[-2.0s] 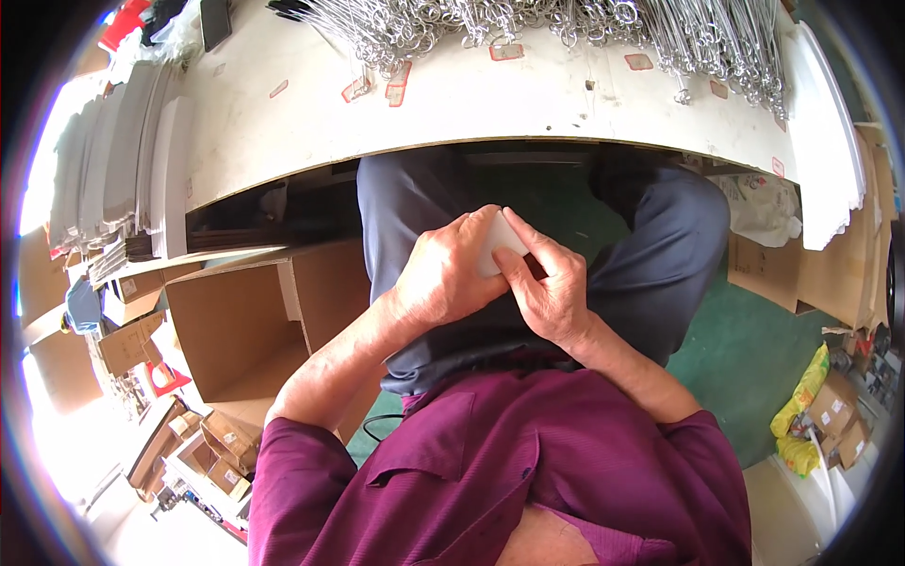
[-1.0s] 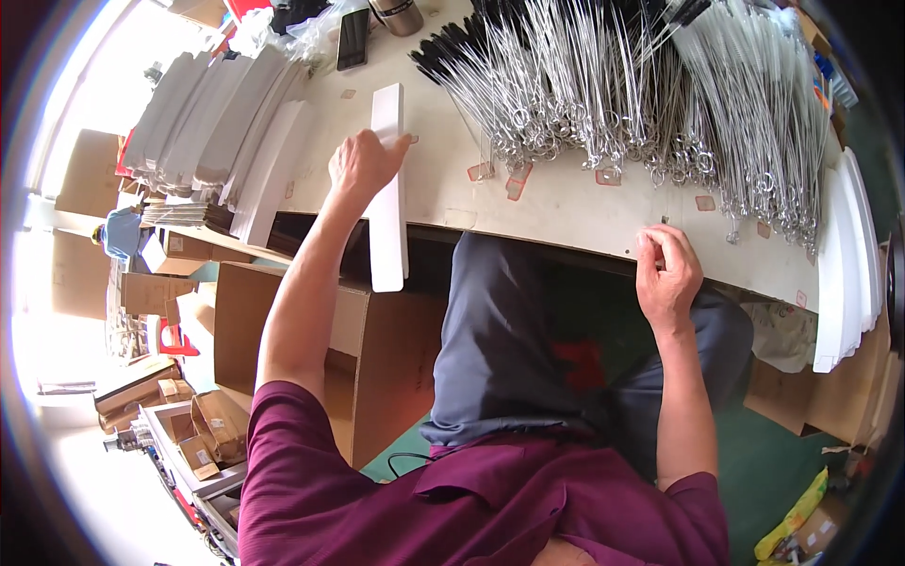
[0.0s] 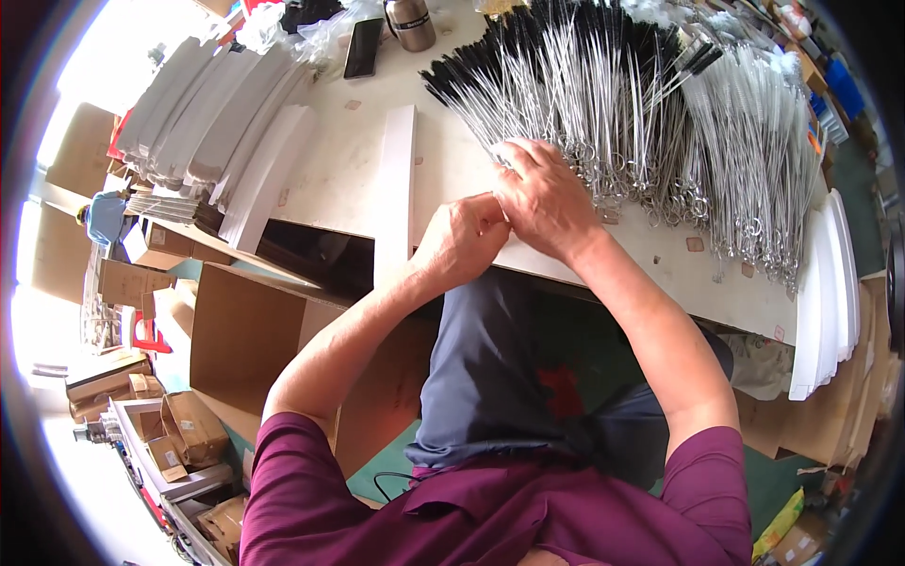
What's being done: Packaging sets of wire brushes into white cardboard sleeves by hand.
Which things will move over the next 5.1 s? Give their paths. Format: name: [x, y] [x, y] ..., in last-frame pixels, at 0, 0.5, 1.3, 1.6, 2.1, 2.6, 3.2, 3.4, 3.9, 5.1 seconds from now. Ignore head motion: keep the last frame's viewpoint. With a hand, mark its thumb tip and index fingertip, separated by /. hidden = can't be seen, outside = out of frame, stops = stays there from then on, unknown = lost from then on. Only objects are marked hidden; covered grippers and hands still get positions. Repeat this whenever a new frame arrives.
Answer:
bunch of black-bristled wire brushes: [498, 177] [492, 236] [405, 264] [445, 307] [623, 296] [691, 301] [718, 325] [722, 326] [725, 320] [706, 242]
bunch of white-bristled wire brushes: hidden hidden hidden hidden hidden hidden hidden hidden [718, 168] [728, 258]
left hand: [502, 222]/[497, 225] [492, 320]/[483, 319] [250, 345]/[270, 362] [273, 265]/[284, 297] [551, 207]/[549, 219] [619, 192]/[612, 175] [671, 227]/[668, 215] [690, 243]/[684, 228] [704, 240]/[703, 239] [729, 66]/[733, 96]
right hand: [500, 188]/[498, 166] [509, 200]/[498, 172] [510, 135]/[501, 133] [462, 293]/[435, 304] [624, 302]/[604, 312] [691, 302]/[671, 303] [729, 307]/[712, 300] [735, 308]/[721, 300] [737, 299]/[722, 294] [712, 202]/[692, 211]

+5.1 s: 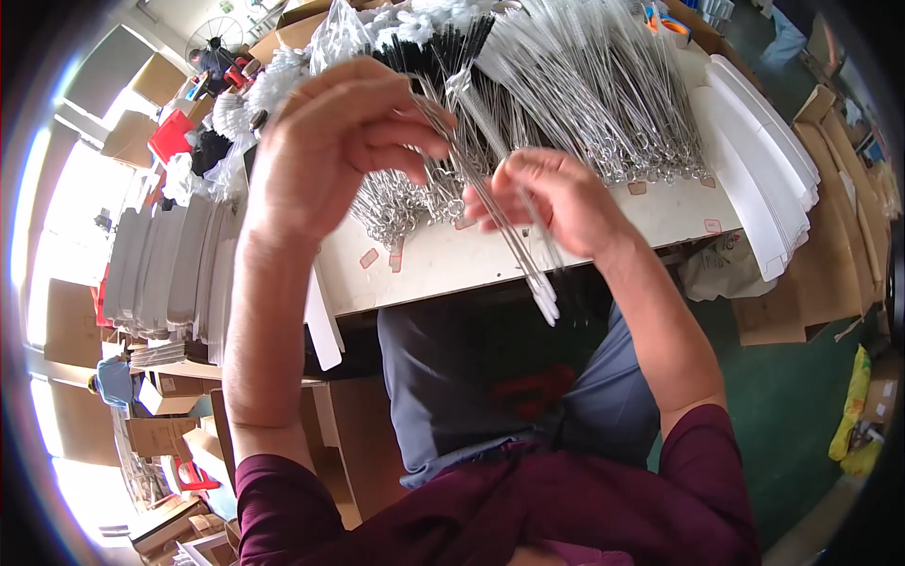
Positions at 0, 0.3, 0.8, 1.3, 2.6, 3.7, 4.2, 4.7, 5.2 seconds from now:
white cardboard sleeve: [318, 300] [318, 300] [318, 300] [318, 300] [318, 300] [287, 277] [298, 283] [306, 297] [323, 310]
bunch of black-bristled wire brushes: [526, 198] [525, 265] [532, 279] [608, 269] [564, 278] [487, 342] [484, 363] [497, 347] [505, 346]
bunch of white-bristled wire brushes: [492, 209] [507, 266] [516, 280] [433, 227] [561, 278] [485, 343] [482, 365] [495, 349] [504, 348]
left hand: [376, 76]/[397, 92] [417, 156]/[421, 165] [421, 186]/[431, 199] [268, 184]/[298, 189] [558, 429]/[562, 414] [288, 283]/[314, 262] [322, 280]/[335, 255] [329, 295]/[351, 276] [339, 299]/[357, 287]
right hand: [513, 161]/[493, 182] [512, 234]/[495, 256] [523, 258]/[511, 280] [599, 237]/[586, 255] [556, 258]/[543, 265] [477, 340]/[476, 350] [467, 365]/[470, 362] [483, 354]/[481, 340] [493, 356]/[481, 330]

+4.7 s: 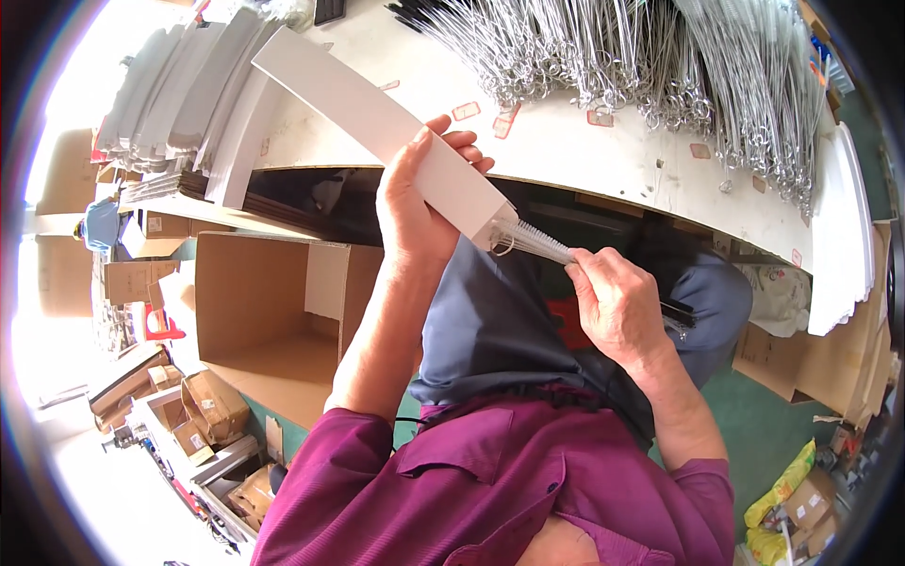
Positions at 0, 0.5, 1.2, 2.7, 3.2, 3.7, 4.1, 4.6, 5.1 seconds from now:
white cardboard sleeve: [382, 127] [392, 152] [428, 182] [457, 287] [470, 290] [474, 295] stops
bunch of black-bristled wire brushes: [591, 269] [596, 272] [593, 263] [571, 256] [542, 268] [506, 282] [495, 285] [495, 288] [485, 293]
bunch of white-bristled wire brushes: [588, 270] [593, 273] [590, 266] [568, 258] [535, 272] [500, 286] hidden hidden hidden
left hand: [418, 132]/[447, 121] [418, 145]/[440, 138] [459, 173]/[485, 168] [526, 287]/[509, 260] [524, 293]/[513, 264] [524, 290]/[515, 265] [521, 291]/[511, 265] [518, 295]/[512, 268] [522, 299]/[510, 269]
right hand: [572, 271]/[576, 255] [577, 276]/[576, 242] [524, 276]/[568, 198] [572, 255]/[561, 223] [613, 222]/[606, 209] [602, 231]/[584, 219] [583, 239]/[572, 231] [585, 255]/[578, 249] [568, 259]/[563, 256]

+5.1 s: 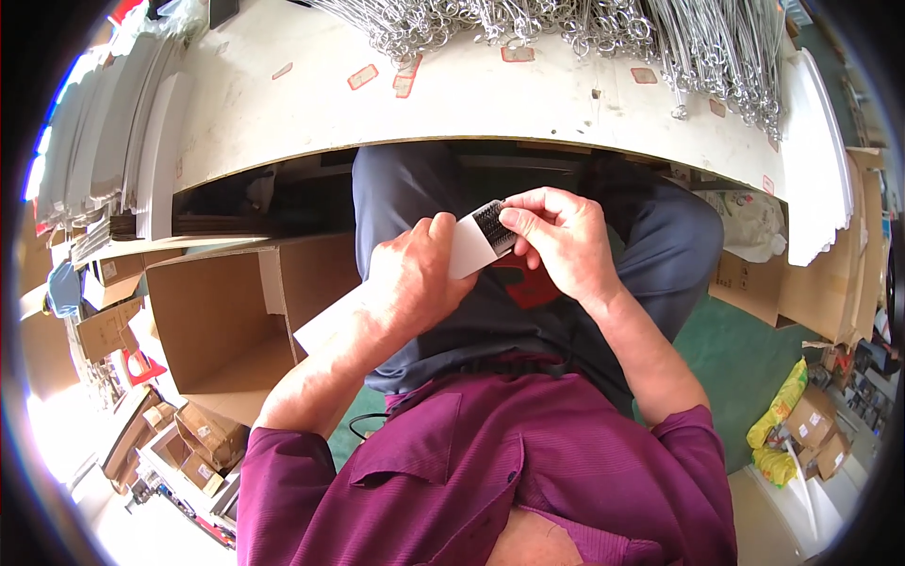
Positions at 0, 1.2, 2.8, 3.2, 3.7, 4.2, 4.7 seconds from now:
white cardboard sleeve: [407, 280] [465, 265] [470, 259] [452, 260] [211, 189] [160, 142] [164, 149]
left hand: [465, 266]/[444, 237] [496, 268]/[489, 212] [489, 262]/[474, 213] [496, 262]/[473, 211] [237, 186]/[223, 182] [181, 140]/[163, 136] [315, 96]/[309, 82]
right hand: [505, 215]/[501, 212] [509, 235]/[504, 222] [477, 258]/[487, 213] [491, 243]/[491, 209] [544, 119]/[544, 110] [554, 122]/[554, 118] [734, 153]/[745, 146]

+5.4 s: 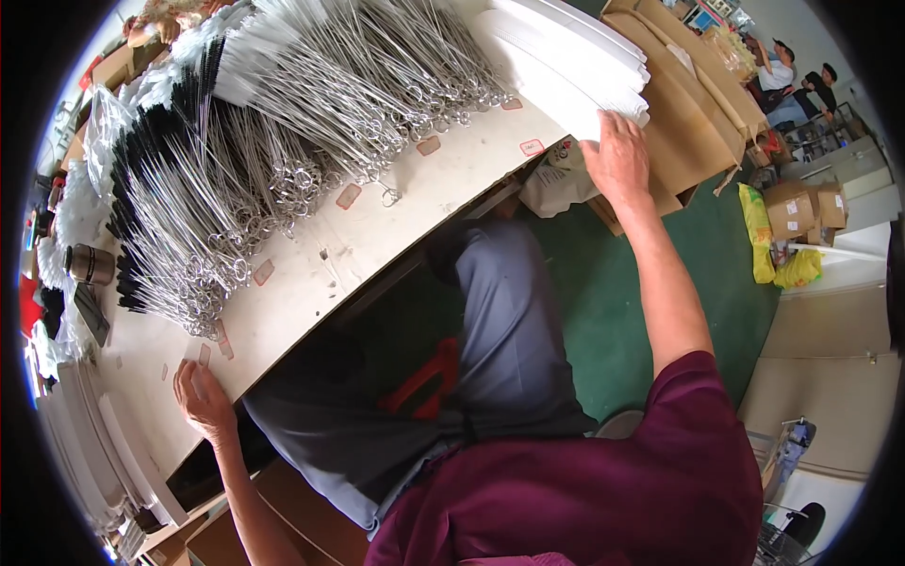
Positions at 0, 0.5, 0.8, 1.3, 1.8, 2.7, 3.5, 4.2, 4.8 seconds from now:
white cardboard sleeve: [554, 68] [555, 70] [569, 74] [331, 307] [302, 344] [275, 376] [279, 380] [297, 349] [282, 309]
left hand: [199, 370]/[190, 363] [198, 370]/[190, 363] [198, 368]/[191, 362] [304, 392]/[283, 362] [330, 355]/[301, 299] [322, 356]/[294, 308] [321, 366]/[296, 322] [323, 363]/[293, 319] [290, 329]/[256, 301]
right hand: [589, 141]/[602, 112] [596, 139]/[608, 110] [603, 122]/[627, 101] [399, 313]/[370, 277] [367, 323]/[332, 290] [351, 314]/[354, 291] [354, 326]/[337, 273] [344, 339]/[310, 301] [323, 298]/[295, 274]

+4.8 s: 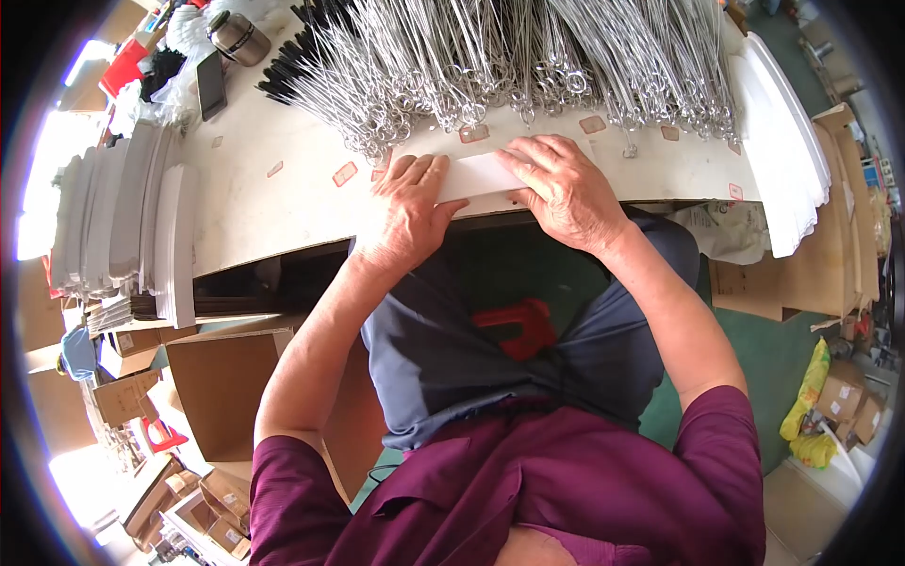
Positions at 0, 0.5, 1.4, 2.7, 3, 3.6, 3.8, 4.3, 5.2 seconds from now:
white cardboard sleeve: [470, 178] [469, 193] [427, 281] [443, 354] [442, 356] [461, 327] stops
left hand: [459, 202]/[443, 156] [475, 245]/[447, 175] [470, 280]/[452, 224] [496, 313]/[483, 277] [499, 314]/[472, 257] [491, 319]/[470, 294] [490, 320]/[473, 295] [493, 318]/[472, 290] [492, 325]/[473, 299]
right hand: [513, 194]/[503, 157] [503, 224]/[497, 170] [534, 247]/[543, 212] [496, 295]/[514, 247] [493, 299]/[492, 276] [494, 283]/[494, 288] [498, 280]/[501, 291] [488, 306]/[489, 277] [483, 321]/[487, 282]

